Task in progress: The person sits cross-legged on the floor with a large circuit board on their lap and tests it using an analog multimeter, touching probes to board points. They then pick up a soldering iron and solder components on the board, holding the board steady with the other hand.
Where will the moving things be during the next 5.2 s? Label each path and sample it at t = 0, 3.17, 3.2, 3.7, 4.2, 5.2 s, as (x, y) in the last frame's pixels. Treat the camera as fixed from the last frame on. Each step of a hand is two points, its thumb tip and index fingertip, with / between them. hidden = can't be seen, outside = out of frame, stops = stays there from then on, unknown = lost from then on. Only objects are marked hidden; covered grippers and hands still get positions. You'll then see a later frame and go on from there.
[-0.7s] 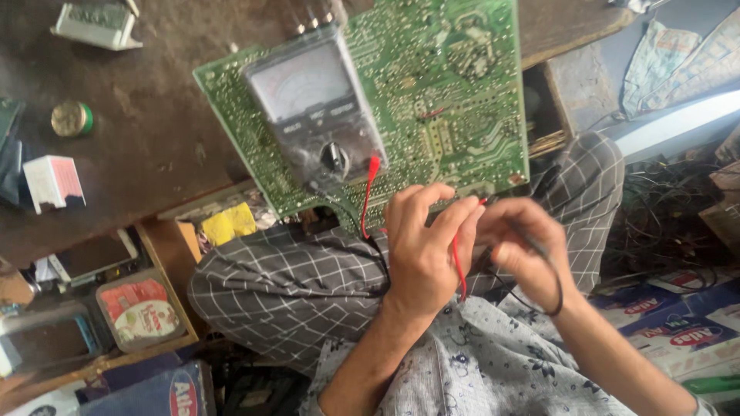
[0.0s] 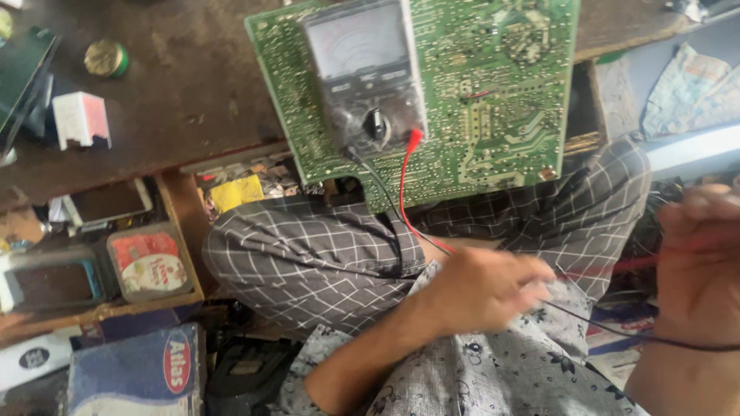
red and black test leads: (555, 283) outside stops
right hand: (728, 232)/(697, 235) outside outside outside (665, 379)/(665, 336) (504, 226)/(508, 202)

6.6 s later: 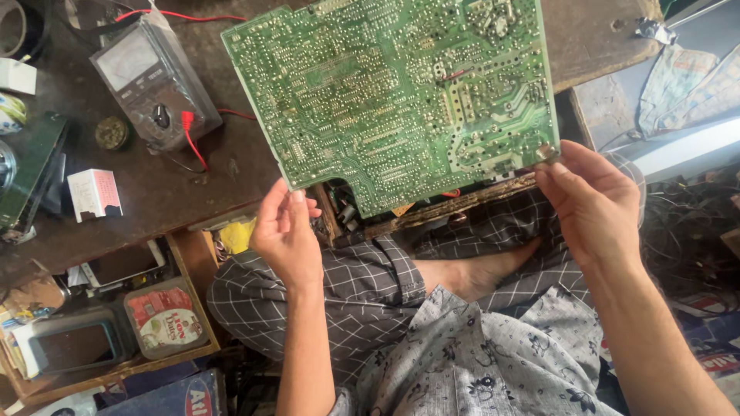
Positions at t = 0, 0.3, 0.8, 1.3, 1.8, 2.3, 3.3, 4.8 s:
large green circuit board: (393, 87) (394, 94) (404, 105) (396, 94) (396, 94) (396, 94) (395, 100) (405, 63)
yellow soldering iron: hidden hidden hidden hidden (553, 204) outside (608, 136) (103, 144)
wooden drawer: (451, 206) (451, 206) (482, 189) (513, 171) (546, 153) (580, 134) stops
left hand: (297, 197)/(287, 181) (357, 247)/(359, 243) (396, 221)/(355, 186) (275, 308)/(307, 252) (373, 258)/(372, 234) (443, 152)/(451, 153) (256, 149)/(258, 130) (202, 263)/(250, 240)
right hand: (558, 171)/(558, 150) (509, 211)/(513, 205) (473, 147)/(478, 132) (403, 126)/(405, 111) (554, 210)/(523, 207) outside/(717, 259) (574, 175)/(577, 174) (123, 152)/(102, 135)

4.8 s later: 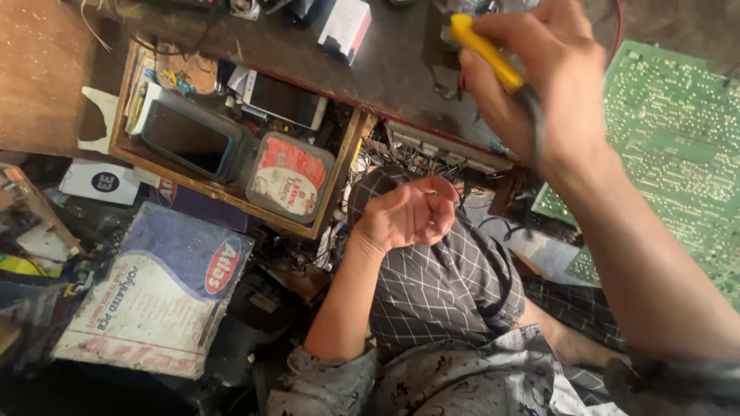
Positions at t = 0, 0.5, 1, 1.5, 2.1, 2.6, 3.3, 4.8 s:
large green circuit board: (671, 168) (671, 168) (671, 168) (671, 168) (671, 168) (671, 168) (601, 187) (634, 208)
yellow soldering iron: (480, 46) (456, 17) (454, 9) (455, 3) outside outside outside outside
left hand: (401, 188)/(448, 199) (395, 182)/(445, 191) (396, 181)/(443, 189) (392, 183)/(439, 193) (363, 213)/(406, 217) (415, 235)/(427, 221) (536, 137)/(526, 116) (565, 154)/(568, 111)
right hand: (486, 66)/(490, 39) (467, 34)/(460, 12) (460, 22)/(453, 2) (464, 16)/outside outside outside outside outside

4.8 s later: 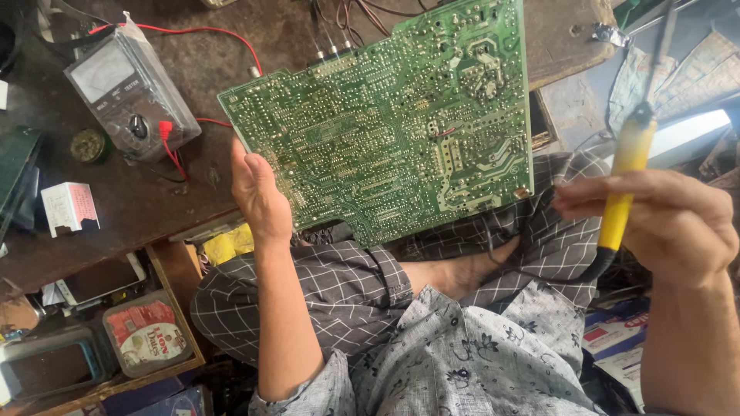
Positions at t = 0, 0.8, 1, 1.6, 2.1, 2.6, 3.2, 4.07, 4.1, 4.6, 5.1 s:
large green circuit board: (387, 127) (389, 123) (389, 122) (392, 121) (373, 130) (367, 131) (368, 133) (390, 123) (390, 122) stops
yellow soldering iron: (635, 136) (554, 158) (569, 134) (551, 114) (522, 123) (510, 122) (513, 119) (547, 112) (547, 111) (550, 107) (548, 104)
left hand: (248, 157)/(250, 117) (250, 153)/(253, 115) (250, 154)/(250, 115) (251, 146)/(256, 118) (237, 154)/(240, 134) (232, 147)/(235, 121) (233, 150)/(231, 120) (250, 148)/(250, 116) (250, 148)/(249, 115) (251, 146)/(251, 115) (249, 141)/(249, 108)
right hand: (652, 209)/(613, 184) (572, 184)/(588, 156) (584, 147)/(588, 133) (584, 134)/(575, 122) (535, 149)/(538, 127) (525, 146)/(526, 124) (530, 144)/(528, 122) (575, 134)/(567, 116) (578, 133)/(567, 115) (588, 129)/(572, 110) (582, 129)/(571, 111)

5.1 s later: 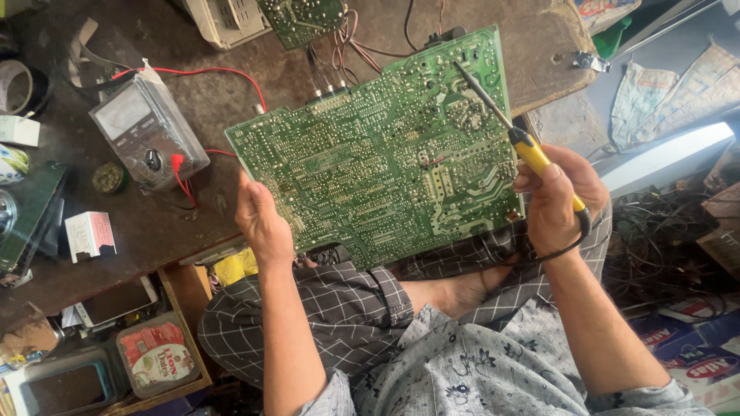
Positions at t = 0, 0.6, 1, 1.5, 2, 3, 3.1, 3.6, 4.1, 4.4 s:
left hand: (252, 183)/(253, 152) (261, 181)/(228, 158) (411, 121)/(367, 78) (407, 115)/(368, 72) (408, 113)/(366, 70) (403, 114)/(363, 72) stops

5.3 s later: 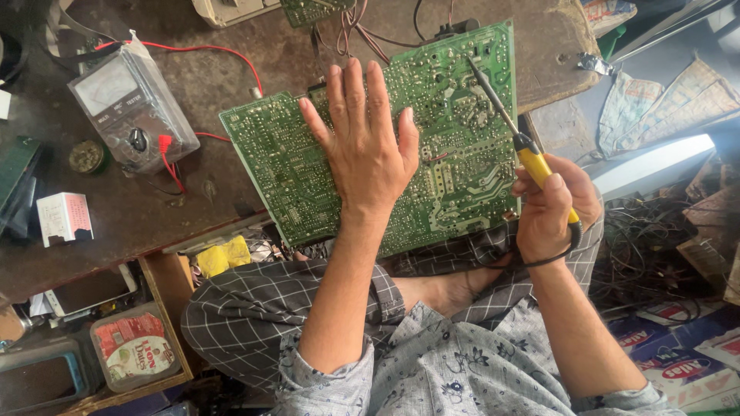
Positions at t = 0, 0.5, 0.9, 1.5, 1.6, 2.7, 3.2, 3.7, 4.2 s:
yellow soldering iron: (527, 151) (524, 150) (524, 150) (586, 183) (559, 195) (514, 186) (522, 180) (540, 176) (525, 184)
right hand: (558, 176)/(548, 157) (555, 173)/(545, 154) (556, 173)/(545, 154) (619, 213)/(611, 191) (585, 222)/(581, 203) (527, 205)/(536, 192) (544, 199)/(539, 188) (565, 196)/(556, 185) (541, 201)/(546, 190)

